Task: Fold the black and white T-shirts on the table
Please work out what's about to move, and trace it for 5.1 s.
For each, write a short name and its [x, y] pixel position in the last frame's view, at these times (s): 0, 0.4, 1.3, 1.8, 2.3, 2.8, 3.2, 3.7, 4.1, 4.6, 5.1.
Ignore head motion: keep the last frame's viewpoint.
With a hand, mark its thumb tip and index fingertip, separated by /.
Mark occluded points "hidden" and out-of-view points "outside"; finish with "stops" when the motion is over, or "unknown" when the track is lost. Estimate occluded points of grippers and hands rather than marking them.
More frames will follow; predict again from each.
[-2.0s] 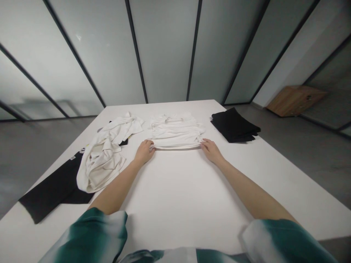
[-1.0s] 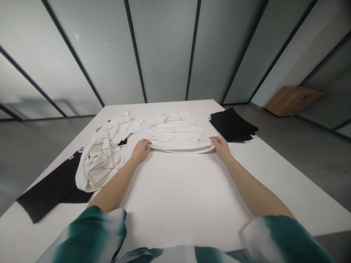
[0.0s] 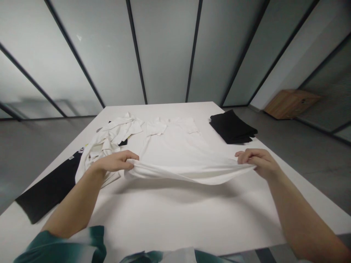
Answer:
white T-shirt: [181, 150] [175, 148] [170, 139] [172, 140] [175, 153] [173, 153] [174, 154] [174, 153] [174, 152] [178, 145] [175, 146]
left hand: [133, 166]/[136, 165] [135, 131]/[134, 132] [146, 149]/[139, 152] [139, 146]/[134, 146] [133, 152]/[129, 155] [145, 133]/[145, 131] [145, 134]/[145, 133] [145, 132]/[142, 130] [160, 147]/[160, 139] [168, 143]/[161, 142] [169, 148]/[167, 139]
right hand: [242, 158]/[246, 163] [240, 125]/[229, 128] [197, 145]/[202, 143] [208, 142]/[209, 144] [217, 155]/[217, 157] [192, 133]/[191, 131] [194, 131]/[192, 131] [198, 129]/[198, 128] [181, 156]/[182, 147] [200, 132]/[201, 124] [189, 155]/[189, 147]

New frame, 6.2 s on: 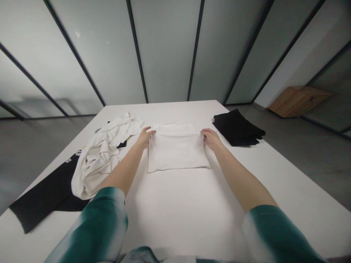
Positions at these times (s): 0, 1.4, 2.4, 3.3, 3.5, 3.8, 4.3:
white T-shirt: [177, 147] [178, 143] [177, 139] [177, 136] [177, 136] [179, 141] [176, 144]
left hand: [156, 131]/[152, 127] [155, 149]/[155, 145] [170, 157]/[166, 143] [161, 154]/[165, 151] [161, 151]/[166, 148] [159, 136]/[159, 138] [165, 137]/[165, 130]
right hand: [200, 132]/[203, 131] [204, 145]/[202, 144] [191, 149]/[190, 142] [191, 151]/[187, 148] [196, 147]/[191, 145] [197, 135]/[194, 133] [184, 134]/[183, 128]

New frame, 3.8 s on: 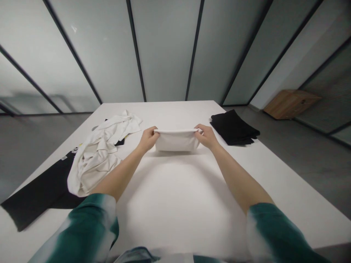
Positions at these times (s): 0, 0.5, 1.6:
left hand: [158, 134]/[158, 137] [163, 136]/[163, 129] [157, 136]/[156, 134]
right hand: [195, 134]/[192, 132] [182, 133]/[182, 127] [185, 142]/[189, 141]

